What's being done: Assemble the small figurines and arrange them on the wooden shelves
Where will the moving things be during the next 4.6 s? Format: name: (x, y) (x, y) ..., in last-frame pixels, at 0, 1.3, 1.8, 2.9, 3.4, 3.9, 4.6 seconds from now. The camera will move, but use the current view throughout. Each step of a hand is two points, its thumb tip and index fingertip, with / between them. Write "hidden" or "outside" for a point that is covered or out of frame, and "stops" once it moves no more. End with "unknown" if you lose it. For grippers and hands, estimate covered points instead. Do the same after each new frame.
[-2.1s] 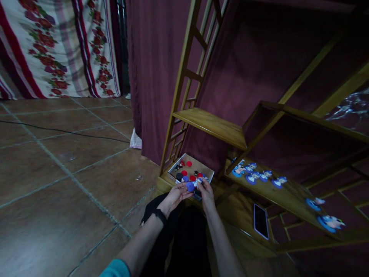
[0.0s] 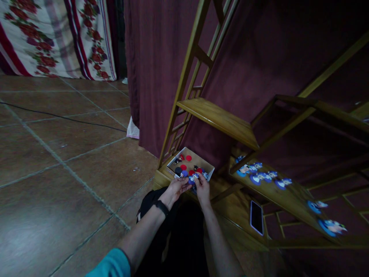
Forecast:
small purple and white figurine: (194, 177) (193, 181) (190, 179) (190, 184) (190, 181) (191, 182) (189, 179)
left hand: (189, 179)/(189, 179) (191, 186)/(190, 182) (188, 184)/(186, 181) (189, 183)/(189, 181) (188, 180)/(188, 179) stops
right hand: (196, 179)/(196, 173) (193, 186)/(192, 181) (190, 183)/(189, 182) (195, 186)/(192, 183) (193, 186)/(192, 178) (191, 184)/(190, 181) (196, 184)/(194, 179)

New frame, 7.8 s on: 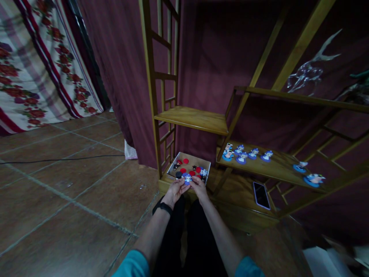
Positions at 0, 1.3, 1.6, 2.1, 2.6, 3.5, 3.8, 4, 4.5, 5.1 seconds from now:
left hand: (185, 180)/(186, 179) (185, 181)/(186, 180) (185, 182)/(187, 180) (189, 187)/(187, 178) (188, 186)/(189, 181) (188, 188)/(189, 184) (189, 187)/(190, 181) (189, 187)/(190, 180) (188, 185)/(189, 181) (188, 183)/(188, 182)

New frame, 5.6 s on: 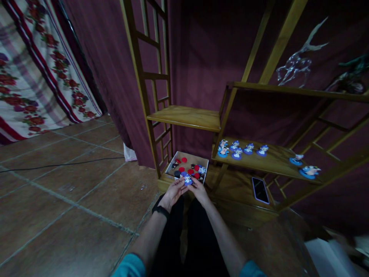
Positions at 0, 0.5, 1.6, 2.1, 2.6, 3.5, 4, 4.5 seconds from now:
purple round base: (189, 183) (184, 181) (182, 180) (182, 179) (183, 181) (186, 179) stops

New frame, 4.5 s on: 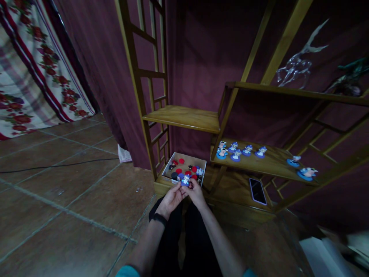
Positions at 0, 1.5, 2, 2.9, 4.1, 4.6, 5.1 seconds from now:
left hand: (182, 184)/(186, 181) (182, 183)/(187, 185) (185, 187)/(185, 179) (186, 191)/(182, 181) (181, 185)/(184, 182) (184, 184)/(185, 181) (185, 185)/(185, 182)

